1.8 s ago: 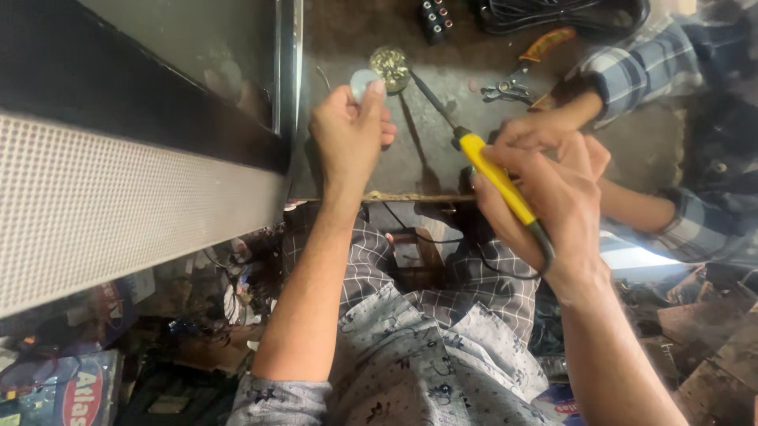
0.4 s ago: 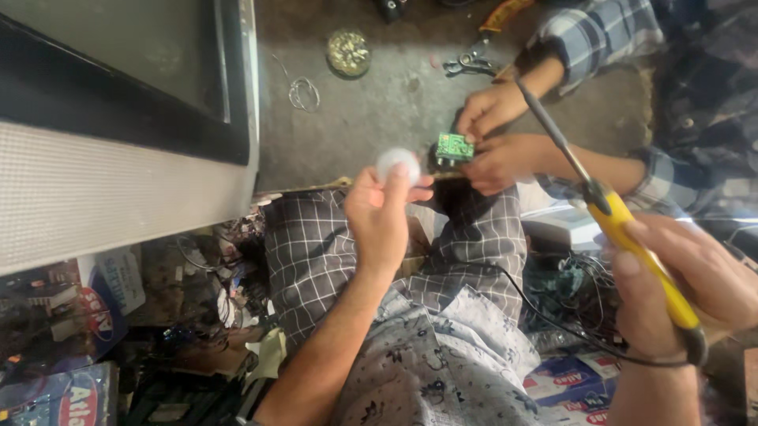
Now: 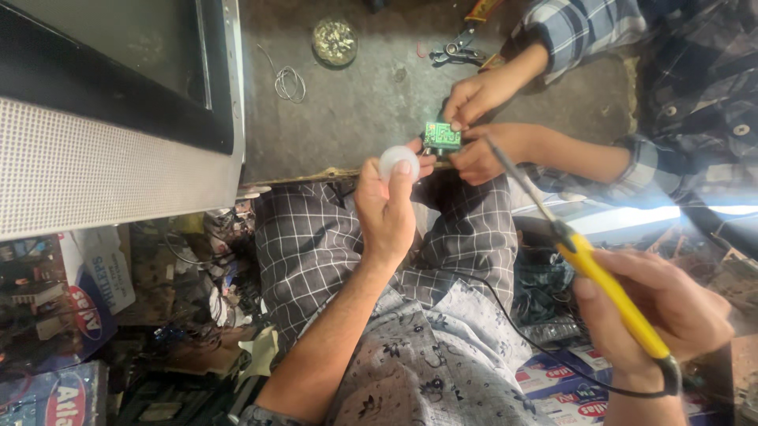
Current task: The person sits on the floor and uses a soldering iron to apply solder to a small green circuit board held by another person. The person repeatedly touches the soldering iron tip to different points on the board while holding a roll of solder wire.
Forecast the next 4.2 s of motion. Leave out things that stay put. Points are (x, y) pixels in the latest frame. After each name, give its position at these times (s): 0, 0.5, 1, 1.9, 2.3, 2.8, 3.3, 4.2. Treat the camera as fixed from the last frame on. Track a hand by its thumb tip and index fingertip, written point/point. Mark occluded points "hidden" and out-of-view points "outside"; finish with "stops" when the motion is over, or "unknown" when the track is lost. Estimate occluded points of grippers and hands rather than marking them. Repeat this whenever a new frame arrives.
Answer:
yellow soldering iron: (578, 252) (529, 232) (520, 224) (532, 214) (521, 221) (518, 221) (526, 214) (526, 212)
left hand: (403, 164)/(408, 164) (417, 158)/(415, 166) (419, 159)/(418, 161) (421, 161)/(412, 174) (418, 161)/(405, 183) (417, 164)/(410, 176) (417, 164)/(410, 174) (416, 164)/(407, 179)
right hand: (589, 271)/(608, 253) (539, 243)/(551, 226) (531, 236)/(540, 218) (554, 224)/(548, 211) (539, 229)/(539, 219) (537, 230)/(536, 217) (547, 222)/(544, 211) (545, 221)/(542, 209)

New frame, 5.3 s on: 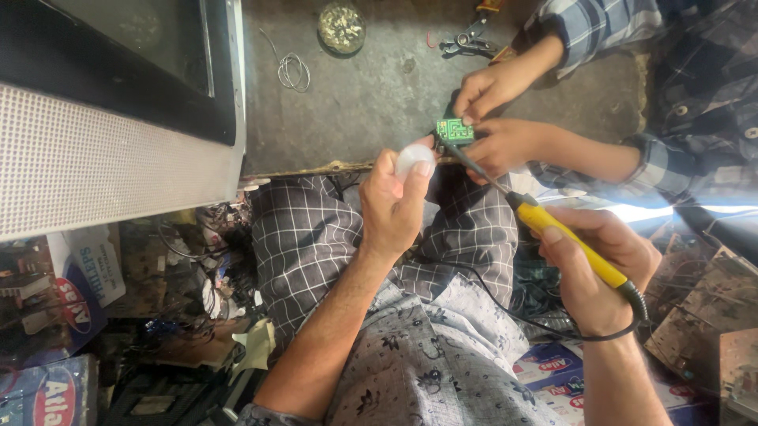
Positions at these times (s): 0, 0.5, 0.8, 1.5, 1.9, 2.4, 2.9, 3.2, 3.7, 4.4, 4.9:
yellow soldering iron: (534, 215) (530, 213) (536, 205) (575, 303) (603, 269) (608, 258) (563, 237) (539, 220) (533, 209) (550, 192) (550, 193)
white solder wire spool: (415, 162) (414, 162) (415, 162) (326, 225) (286, 253) (415, 156) (410, 154) (412, 151) (414, 150) (417, 155) (418, 155)
left hand: (423, 163)/(418, 171) (420, 164)/(408, 181) (420, 163)/(409, 178) (169, 375)/(173, 363) (287, 267)/(288, 252) (423, 159)/(424, 137) (420, 154)/(423, 142) (422, 149)/(425, 147) (425, 151)/(422, 157) (427, 157)/(425, 156) (427, 157)/(425, 159)
right hand: (553, 223)/(553, 210) (546, 228)/(550, 210) (554, 226)/(557, 203) (596, 312)/(598, 286) (613, 292)/(630, 266) (625, 267)/(641, 261) (577, 243)/(591, 237) (553, 225)/(563, 220) (551, 216)/(557, 204) (577, 193)/(560, 190) (575, 197)/(564, 185)

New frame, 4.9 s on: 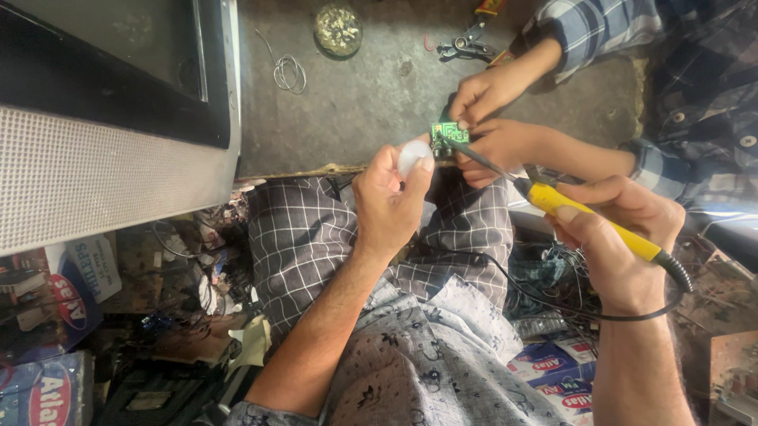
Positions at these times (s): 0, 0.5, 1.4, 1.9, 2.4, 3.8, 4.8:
yellow soldering iron: (546, 199) (541, 199) (557, 314) (592, 342) (564, 339) (516, 303) (513, 320)
white solder wire spool: (415, 159) (414, 158) (132, 408) (326, 107) (326, 107) (326, 107) hidden
small green circuit board: (450, 135) (450, 135) (450, 135) (450, 135) (442, 142) (429, 148) (450, 151)
left hand: (424, 161)/(422, 163) (419, 164)/(416, 166) (147, 385)/(143, 373) (348, 129)/(297, 113) (433, 171)/(418, 131) (409, 146)/(413, 120) (459, 131)/(462, 124)
right hand: (571, 204)/(560, 192) (571, 205)/(559, 199) (576, 335)/(579, 313) (599, 354)/(617, 339) (575, 355)/(589, 336) (519, 315)/(533, 304) (518, 331)/(531, 318)

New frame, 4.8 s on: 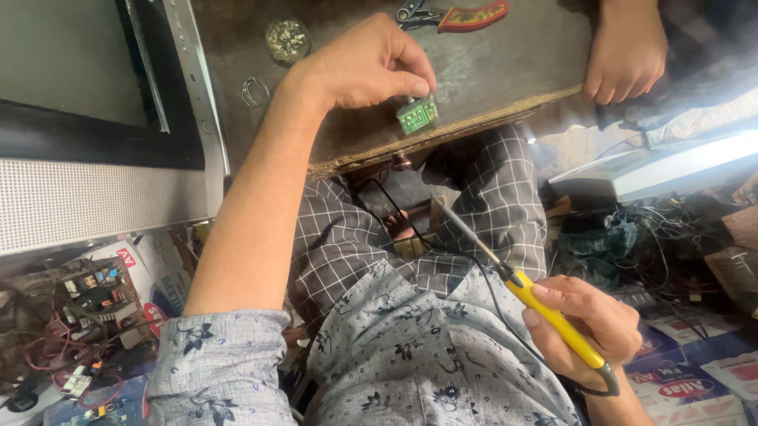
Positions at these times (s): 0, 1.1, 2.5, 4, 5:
yellow soldering iron: (522, 288) (531, 288) (526, 292) (521, 294) (572, 269)
white solder wire spool: hidden hidden hidden (294, 99) (325, 109)
small green circuit board: (417, 116) (424, 111) (423, 111) (412, 101) (412, 101)
left hand: (425, 94)/(429, 86) (431, 87)/(438, 78) (429, 87)/(425, 75) (313, 110)/(277, 84) (347, 120)/(321, 79)
right hand: (532, 299)/(541, 281) (538, 301)/(550, 284) (534, 305)/(546, 288) (529, 305)/(540, 290) (582, 280)/(602, 268)

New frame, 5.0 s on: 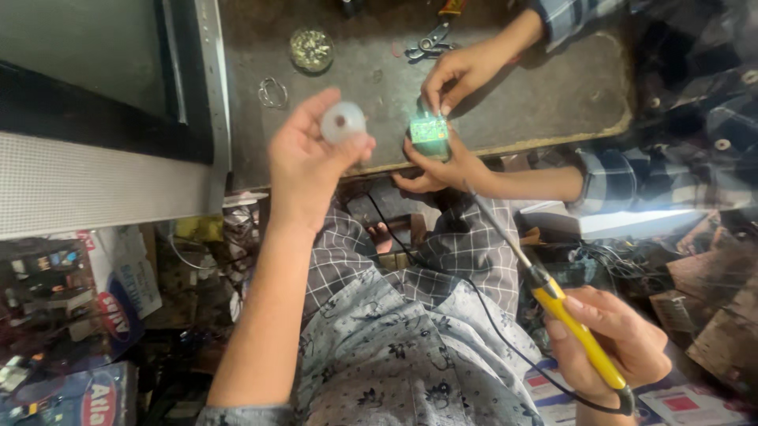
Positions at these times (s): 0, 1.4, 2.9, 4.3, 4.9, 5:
yellow soldering iron: (551, 297) (566, 222) (530, 212) (535, 212) (539, 215) (537, 220)
white solder wire spool: (343, 123) (388, 152) (421, 164) stops
left hand: (362, 135)/(339, 93) (397, 145)/(406, 144) (423, 171)/(419, 155) (427, 170)/(419, 157) stops
right hand: (559, 307)/(577, 298) (578, 236)/(590, 219) (542, 227)/(550, 209) (553, 224)/(557, 207) (558, 227)/(555, 213) (555, 235)/(558, 217)

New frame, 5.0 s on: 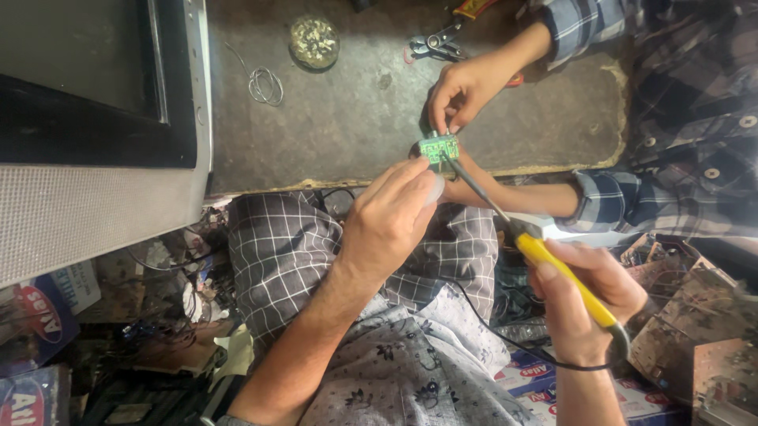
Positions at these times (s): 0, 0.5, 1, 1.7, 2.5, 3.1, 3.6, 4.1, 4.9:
yellow soldering iron: (533, 247) (539, 246) (534, 240) (535, 237) (533, 241) (532, 241) (530, 243) (533, 239) (562, 239)
white solder wire spool: (430, 187) (429, 187) (429, 187) (427, 186) (427, 187) (427, 186) (429, 186) (426, 185) (413, 181)
left hand: (432, 197)/(428, 178) (431, 192)/(428, 174) (431, 192)/(427, 174) (429, 191)/(427, 173) (428, 193)/(427, 173) (429, 193)/(427, 171) (430, 193)/(429, 169) (428, 191)/(426, 169) (425, 178)/(420, 161)
right hand: (549, 264)/(552, 247) (548, 262)/(554, 252) (547, 258)/(554, 246) (547, 256)/(553, 245) (552, 257)/(550, 243) (552, 254)/(549, 242) (550, 255)/(549, 243) (551, 250)/(551, 237) (580, 262)/(585, 241)

